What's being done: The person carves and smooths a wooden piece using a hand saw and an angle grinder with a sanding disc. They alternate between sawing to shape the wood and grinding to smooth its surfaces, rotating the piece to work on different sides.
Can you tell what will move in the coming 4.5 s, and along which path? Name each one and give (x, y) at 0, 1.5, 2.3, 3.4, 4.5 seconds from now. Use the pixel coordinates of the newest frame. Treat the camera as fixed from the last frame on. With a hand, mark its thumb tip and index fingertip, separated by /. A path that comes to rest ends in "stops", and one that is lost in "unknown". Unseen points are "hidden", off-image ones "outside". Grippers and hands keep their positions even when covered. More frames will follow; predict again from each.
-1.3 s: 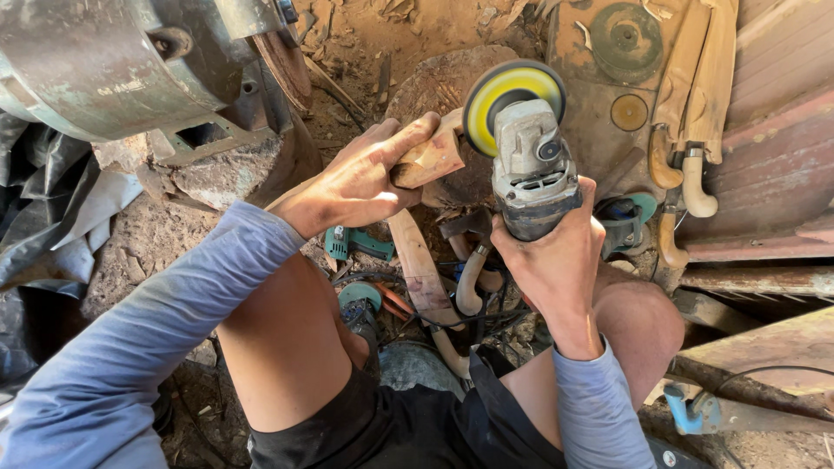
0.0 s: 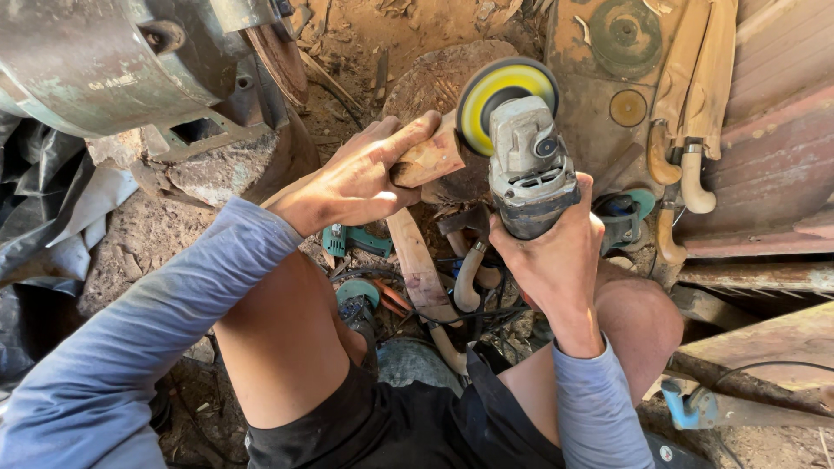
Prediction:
angle grinder with yellow sanding disc: (532, 186) (594, 177) (582, 185) (505, 211) (536, 205)
carved wooden sheath: (430, 154) (376, 108) (391, 113) (379, 93) (393, 105)
left hand: (413, 200)/(435, 114) (422, 132)/(370, 61) (406, 137)/(402, 123) (416, 150)/(408, 129) (408, 142)/(398, 121)
right hand: (493, 216)/(549, 185) (544, 197)/(568, 175) (533, 208)/(557, 176) (469, 238)/(519, 199) (494, 236)/(539, 195)

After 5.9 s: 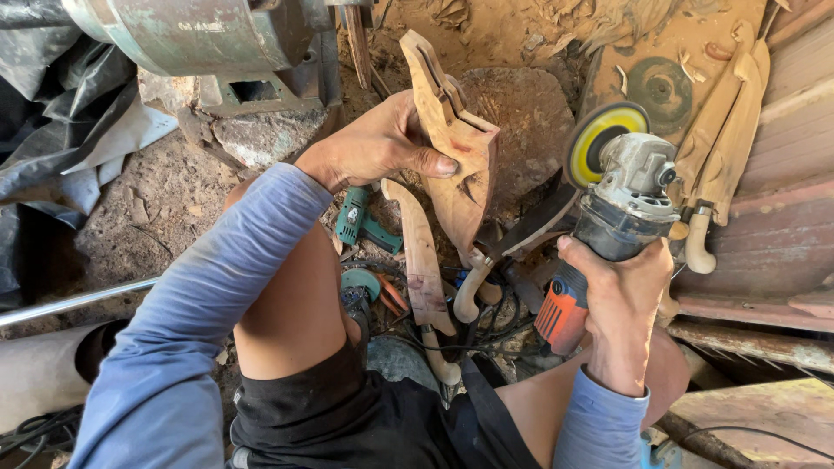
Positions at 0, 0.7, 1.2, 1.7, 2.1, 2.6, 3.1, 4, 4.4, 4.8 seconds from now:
angle grinder with yellow sanding disc: (615, 221) (586, 230) (557, 228) (565, 229) (614, 227) (616, 224) (609, 225) (604, 233) (588, 239) (632, 213)
carved wooden sheath: (459, 163) (459, 117) (460, 109) (461, 108) (463, 127) (454, 161) (448, 161) (485, 136) (478, 119) (494, 160)
left hand: (450, 172)/(475, 135) (466, 147)/(487, 114) (469, 155)/(495, 124) (467, 159)/(492, 128) (475, 145)/(477, 92) (476, 131)/(465, 61) (465, 117)/(460, 60) (484, 156)/(489, 127) (474, 155)/(493, 136) (487, 189)/(491, 128)
right hand: (565, 239)/(602, 210) (536, 250)/(579, 217) (512, 249)/(567, 222) (518, 248)/(569, 220) (562, 242)/(585, 219) (566, 241)/(590, 222) (561, 241)/(590, 214) (553, 258)/(577, 227) (540, 261)/(555, 237) (593, 225)/(610, 204)

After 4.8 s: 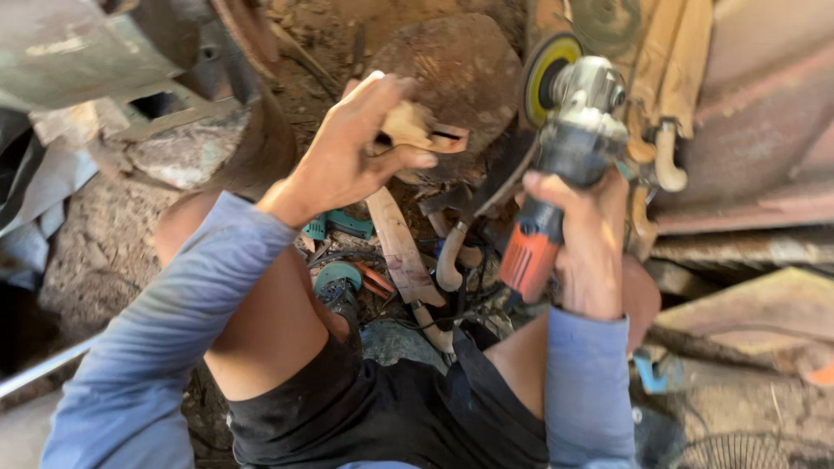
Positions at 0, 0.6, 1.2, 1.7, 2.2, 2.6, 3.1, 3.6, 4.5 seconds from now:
angle grinder with yellow sanding disc: (571, 154) (555, 145) (550, 151) (545, 151) (518, 133) (478, 115) (484, 98) (490, 72) (416, 136)
carved wooden sheath: (417, 130) (413, 278) (404, 278) (408, 280) (383, 206) (385, 170) (392, 145) (407, 131) (498, 90)
left hand: (418, 162)/(404, 96) (456, 195)/(474, 194) (424, 159)/(461, 203) (423, 172)/(454, 215) (383, 140)/(398, 125) (372, 104)/(391, 97) (381, 80)/(395, 76) (381, 59)/(394, 47) (493, 152)/(490, 171)
right hand: (533, 176)/(549, 150) (555, 128)/(547, 132) (554, 125)/(549, 129) (552, 129)/(544, 129) (551, 119)/(514, 126) (505, 118)/(477, 118) (464, 124)/(456, 121) (463, 117)/(468, 111) (590, 155)/(598, 139)

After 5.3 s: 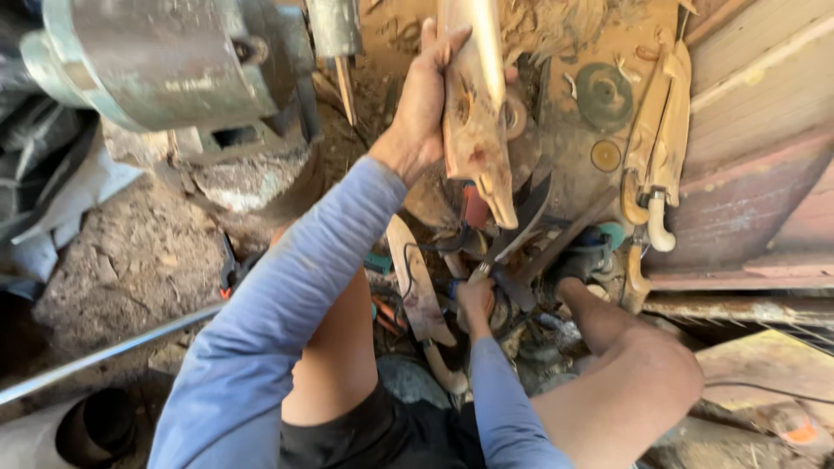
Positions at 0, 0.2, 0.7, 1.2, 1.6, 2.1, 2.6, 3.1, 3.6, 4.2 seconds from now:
carved wooden sheath: (474, 78) (465, 84) (471, 70) (470, 75) (482, 91) (482, 96) (475, 86) (472, 97) (504, 107) (483, 145)
machete with pale wooden handle: (506, 244) (531, 248) (538, 274) (526, 273) (512, 265) (505, 249) (493, 257) (488, 249) (513, 232) (476, 294)
left hand: (464, 28)/(479, 15) (451, 29)/(473, 40) (431, 14)/(469, 26) (433, 19)/(465, 31) (462, 24)/(487, 47) (460, 36)/(492, 44) (463, 33)/(494, 52) (464, 41)/(491, 53) (480, 52)/(527, 73) (460, 34)/(513, 52)
right hand: (460, 280)/(481, 280) (496, 270)/(497, 274) (550, 413)/(567, 396) (550, 414)/(571, 399) (517, 377)/(539, 370) (503, 359)/(525, 316) (495, 369)/(509, 334) (484, 352)/(500, 320) (496, 290)/(511, 256) (477, 343)/(473, 338)

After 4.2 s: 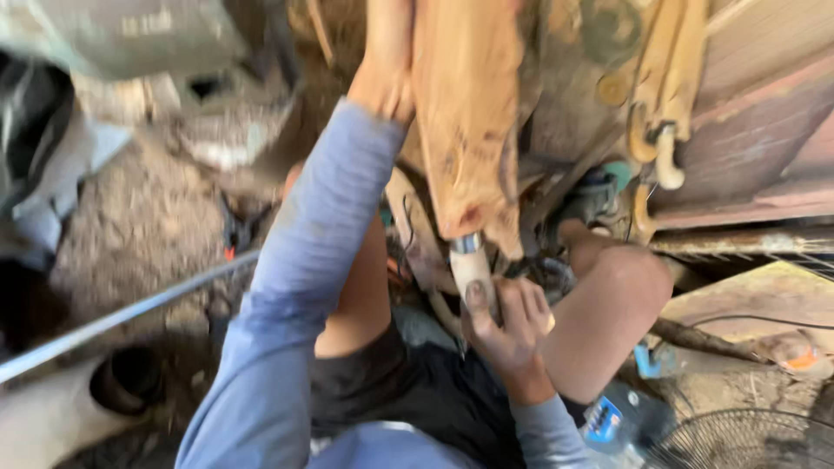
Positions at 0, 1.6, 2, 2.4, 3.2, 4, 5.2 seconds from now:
carved wooden sheath: (467, 91) hidden hidden (473, 126) (475, 129) (483, 88) (458, 44)
machete with pale wooden handle: (467, 250) (487, 261) (485, 266) (481, 266) (477, 259) (455, 227) (460, 170)
right hand: (474, 304)/(468, 298) (454, 287)/(475, 272) (454, 284)/(476, 272) (451, 286)/(476, 270) (443, 288)/(467, 285) (432, 262)/(474, 240) (452, 263)/(475, 238)

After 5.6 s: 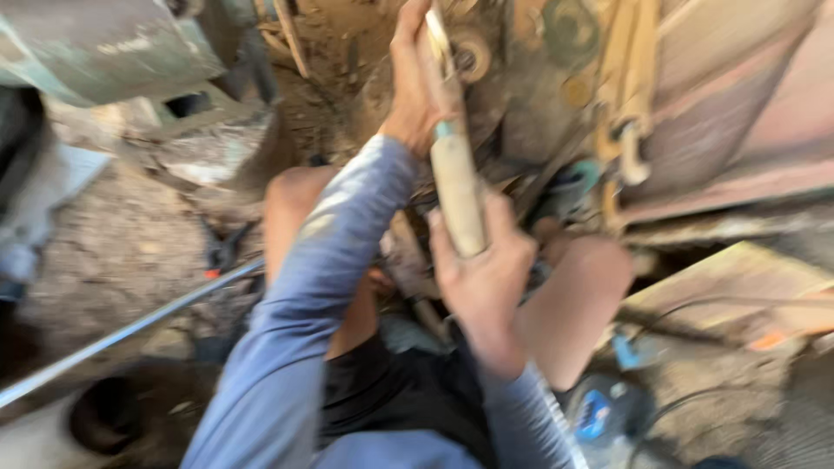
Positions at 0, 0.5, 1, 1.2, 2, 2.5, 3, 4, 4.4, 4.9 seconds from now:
carved wooden sheath: (440, 55) (455, 94) (420, 103) (400, 88) (441, 85) (413, 93) (417, 99) (425, 75) (413, 59) (413, 66)
machete with pale wooden handle: (448, 141) (430, 222) (424, 174) (416, 200) (547, 128) (496, 112) (505, 123) (556, 100) (524, 100) (504, 119)
left hand: (427, 30)/(433, 17) (420, 18)/(492, 9) (409, 31)/(406, 32) (378, 20)/(389, 36) (406, 3)/(471, 10) (379, 20)/(433, 25) (369, 36)/(403, 52) (377, 5)/(450, 9) outside outside
right hand: (440, 234)/(472, 207) (411, 276)/(447, 258) (403, 209)/(413, 196) (412, 273)/(418, 247) (506, 227)/(530, 220) (485, 209)/(506, 188) (487, 199)/(494, 185) (499, 203)/(519, 198) (493, 215)/(510, 220) (492, 235)/(509, 237)

